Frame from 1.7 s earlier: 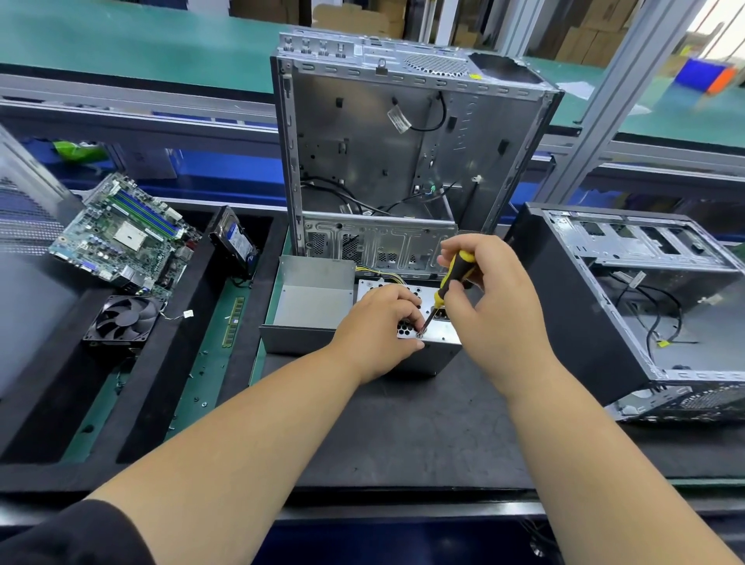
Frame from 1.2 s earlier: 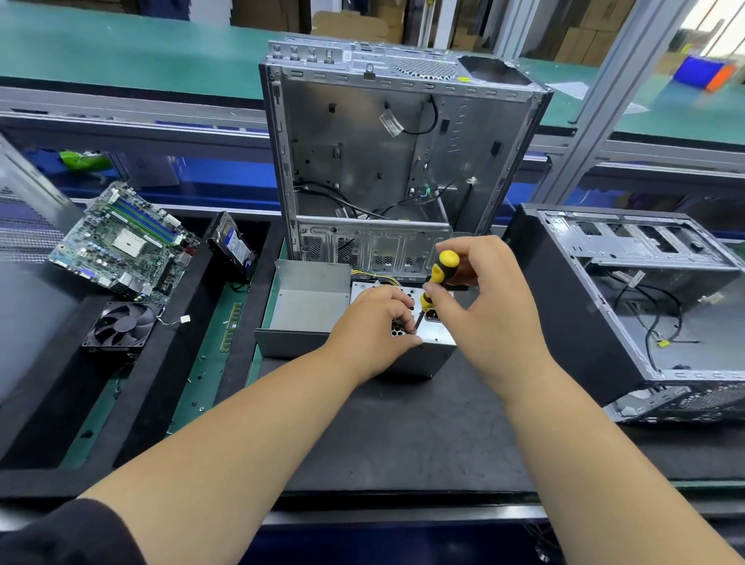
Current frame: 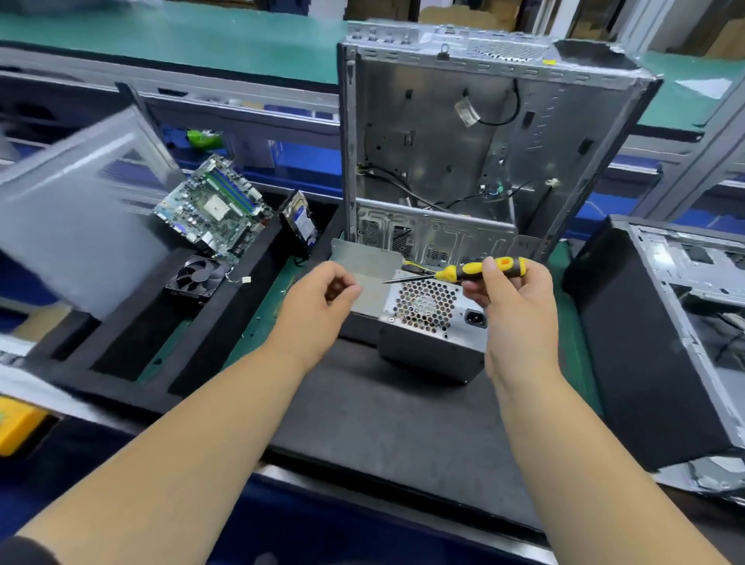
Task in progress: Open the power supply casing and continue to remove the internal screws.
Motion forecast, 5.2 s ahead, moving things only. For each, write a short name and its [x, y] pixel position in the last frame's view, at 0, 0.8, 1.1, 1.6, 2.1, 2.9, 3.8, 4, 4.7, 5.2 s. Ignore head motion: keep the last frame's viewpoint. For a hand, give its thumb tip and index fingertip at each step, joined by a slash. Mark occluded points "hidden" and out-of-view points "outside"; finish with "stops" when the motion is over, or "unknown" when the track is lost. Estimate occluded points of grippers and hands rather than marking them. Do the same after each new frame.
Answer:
yellow and black screwdriver: [459, 273] [272, 242] [283, 239] [381, 243] [422, 240] [405, 227] [409, 223] stops
left hand: [355, 288]/[353, 291] [215, 327]/[208, 332] [234, 298]/[230, 302] [325, 279]/[330, 278] [394, 277]/[392, 265] [399, 281]/[397, 273] [399, 289]/[395, 288] stops
right hand: [489, 261]/[491, 265] [292, 228]/[300, 230] [301, 226]/[312, 221] [404, 230]/[402, 226] [431, 228]/[435, 230] [394, 212]/[405, 199] [408, 207]/[414, 184] [414, 205]/[418, 185] [425, 212]/[414, 182] [417, 214]/[422, 171]

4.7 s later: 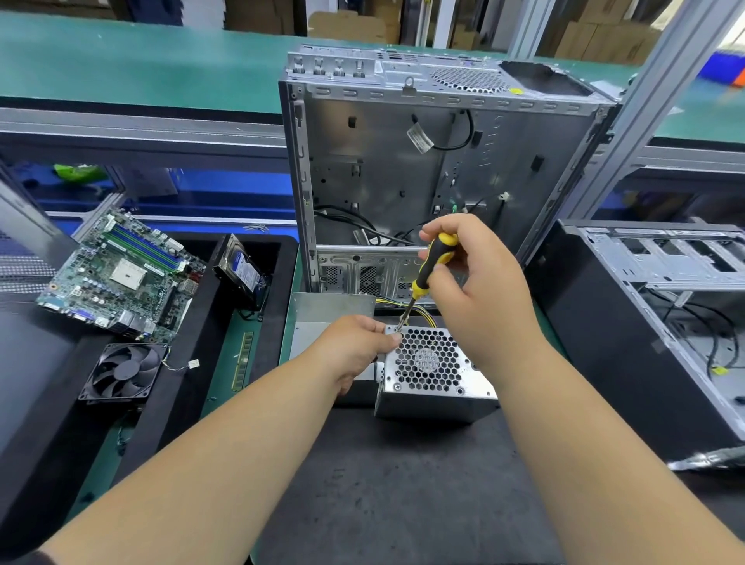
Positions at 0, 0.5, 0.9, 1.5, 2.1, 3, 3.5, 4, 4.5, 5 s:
yellow and black screwdriver: [424, 280] [418, 277] [424, 275] [425, 271] [427, 273] [431, 279] [421, 260] [338, 275] [314, 302] [407, 336]
small silver screw: [400, 331] [400, 330] [401, 330] [403, 327] [403, 328] [402, 327] [378, 311] hidden hidden hidden
left hand: [399, 338]/[394, 339] [398, 334]/[393, 335] [398, 329]/[397, 320] [410, 326]/[399, 325] [409, 328]/[400, 324] [406, 328]/[400, 328] [375, 314]/[370, 315] [216, 389]/[216, 392] [234, 373]/[238, 373] [366, 395]/[363, 360]
right hand: [439, 267]/[423, 235] [425, 268]/[428, 221] [403, 266]/[428, 230] [418, 268]/[431, 226] [433, 273]/[431, 221] [442, 276]/[437, 232] [426, 253]/[452, 224] [343, 258]/[370, 241] [324, 284]/[330, 259] [414, 315]/[430, 301]

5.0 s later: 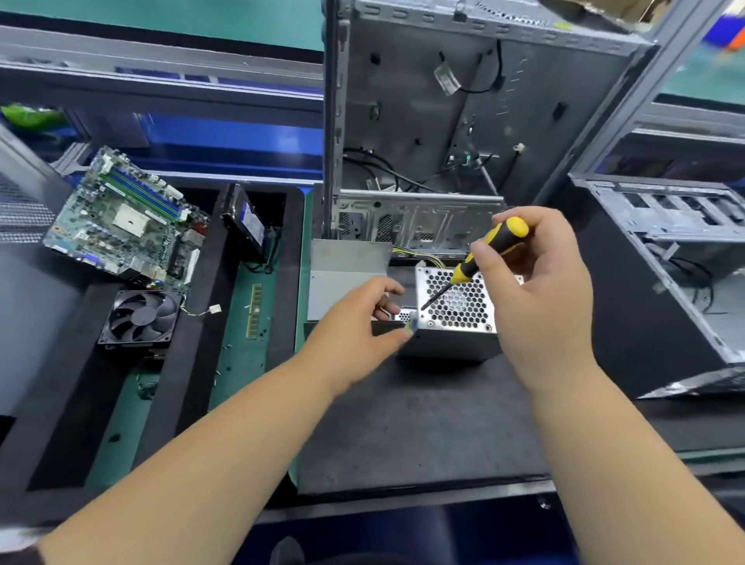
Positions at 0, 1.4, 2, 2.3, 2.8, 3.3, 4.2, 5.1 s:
yellow and black screwdriver: [471, 266] [487, 291] [483, 286] [483, 284] [482, 283] [485, 277] [483, 281] [493, 289]
left hand: [409, 331]/[407, 298] [439, 330]/[443, 308] [438, 326]/[440, 306] [438, 326]/[441, 305] [438, 324]/[438, 303] [438, 325]/[439, 303] [443, 327]/[442, 318] [443, 327]/[439, 326]
right hand: [479, 245]/[496, 232] [470, 267]/[489, 258] [481, 274]/[480, 253] [475, 264]/[486, 227] [480, 266]/[494, 241] [485, 265]/[503, 221] [490, 265]/[482, 234] [497, 272]/[490, 234]

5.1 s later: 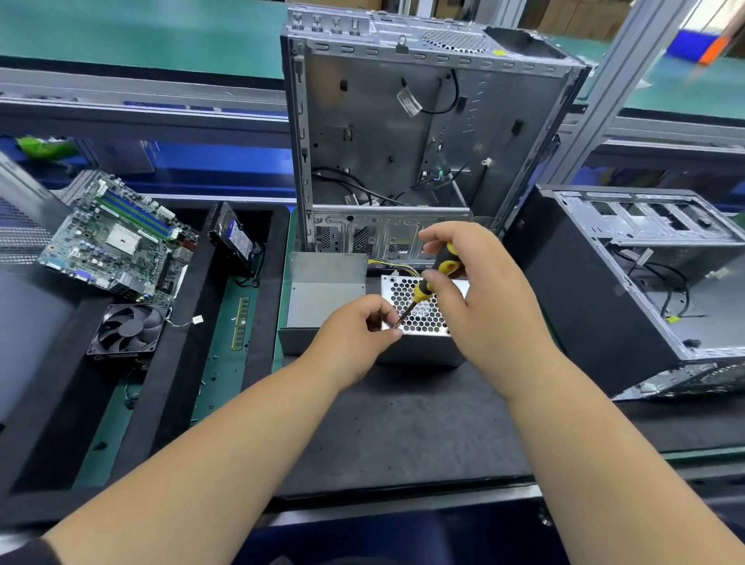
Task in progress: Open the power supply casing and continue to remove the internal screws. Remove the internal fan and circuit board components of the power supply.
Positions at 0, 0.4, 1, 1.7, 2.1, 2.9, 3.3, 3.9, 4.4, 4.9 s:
yellow and black screwdriver: [425, 288] [454, 264] [337, 257] [460, 250] [495, 278] [515, 306] [503, 336] [514, 312] stops
open metal power supply unit: [427, 320] [428, 323] [428, 323] [425, 322] [422, 322] [430, 335] stops
left hand: [399, 329]/[394, 327] [344, 294]/[344, 294] [204, 344]/[207, 346] [364, 280]/[364, 280] [404, 294]/[398, 297] [411, 368]/[413, 345] [416, 366]/[411, 331] [388, 324]/[408, 310] [404, 337]/[404, 326] [405, 330]/[406, 332]
right hand: [431, 273]/[421, 238] [467, 247]/[483, 217] [354, 221]/[361, 198] [445, 268]/[449, 255] [457, 296]/[477, 295] [513, 313]/[494, 299] [521, 366]/[490, 355] [436, 342]/[437, 347] [432, 332]/[431, 340] [434, 336]/[433, 340]

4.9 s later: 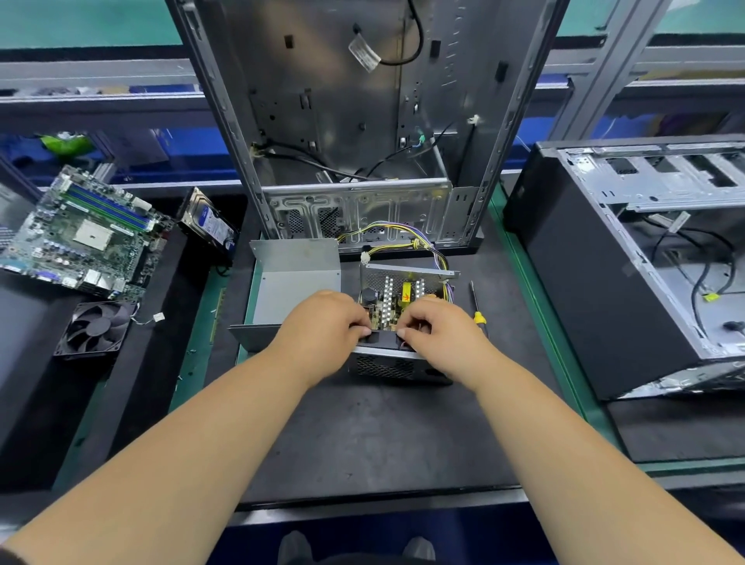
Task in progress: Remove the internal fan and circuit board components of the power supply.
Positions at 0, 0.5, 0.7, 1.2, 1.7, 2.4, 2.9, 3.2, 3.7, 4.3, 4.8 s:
black power supply fan: [384, 340] [378, 329] [379, 326] [366, 306] [359, 312] stops
left hand: [366, 324]/[369, 325] [374, 296]/[375, 304] [372, 307]/[372, 296] [357, 277]/[357, 272] [342, 287]/[359, 275] [416, 319]/[413, 299] [419, 337]/[415, 326] [420, 334]/[427, 329] [417, 333]/[426, 317] stops
right hand: [400, 329]/[397, 335] [406, 315]/[403, 322] [410, 311]/[408, 316] [433, 313]/[428, 317] [440, 355]/[432, 334] [436, 348]/[434, 336] [446, 360]/[434, 339] [450, 352]/[433, 343] [446, 347]/[436, 342] [448, 344]/[437, 343] [433, 336]/[432, 338]

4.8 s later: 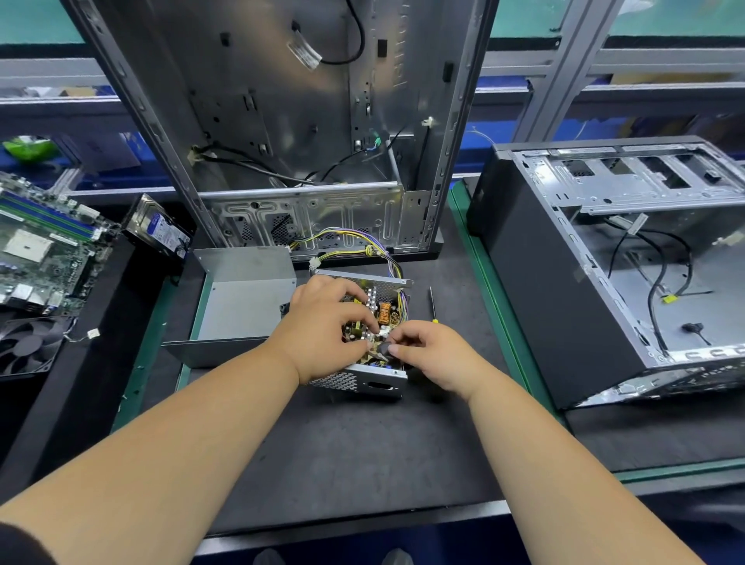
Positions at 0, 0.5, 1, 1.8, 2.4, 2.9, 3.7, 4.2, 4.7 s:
black power supply fan: [311, 325] [310, 326] [311, 325] [313, 325] [323, 325] [325, 323] [331, 319] [331, 321] [326, 313]
left hand: [371, 341]/[378, 331] [371, 343]/[377, 331] [366, 343]/[377, 330] [365, 343]/[379, 332] [359, 326]/[370, 292] [339, 326]/[362, 292] [343, 323]/[356, 287] [344, 326]/[356, 289] [330, 299]/[334, 287]
right hand: [389, 348]/[387, 350] [398, 337]/[391, 349] [404, 359]/[393, 357] [401, 363]/[386, 364] [386, 344]/[376, 348] [386, 347]/[372, 353] [405, 299]/[414, 287] [397, 315]/[400, 317] [375, 348]/[377, 353]

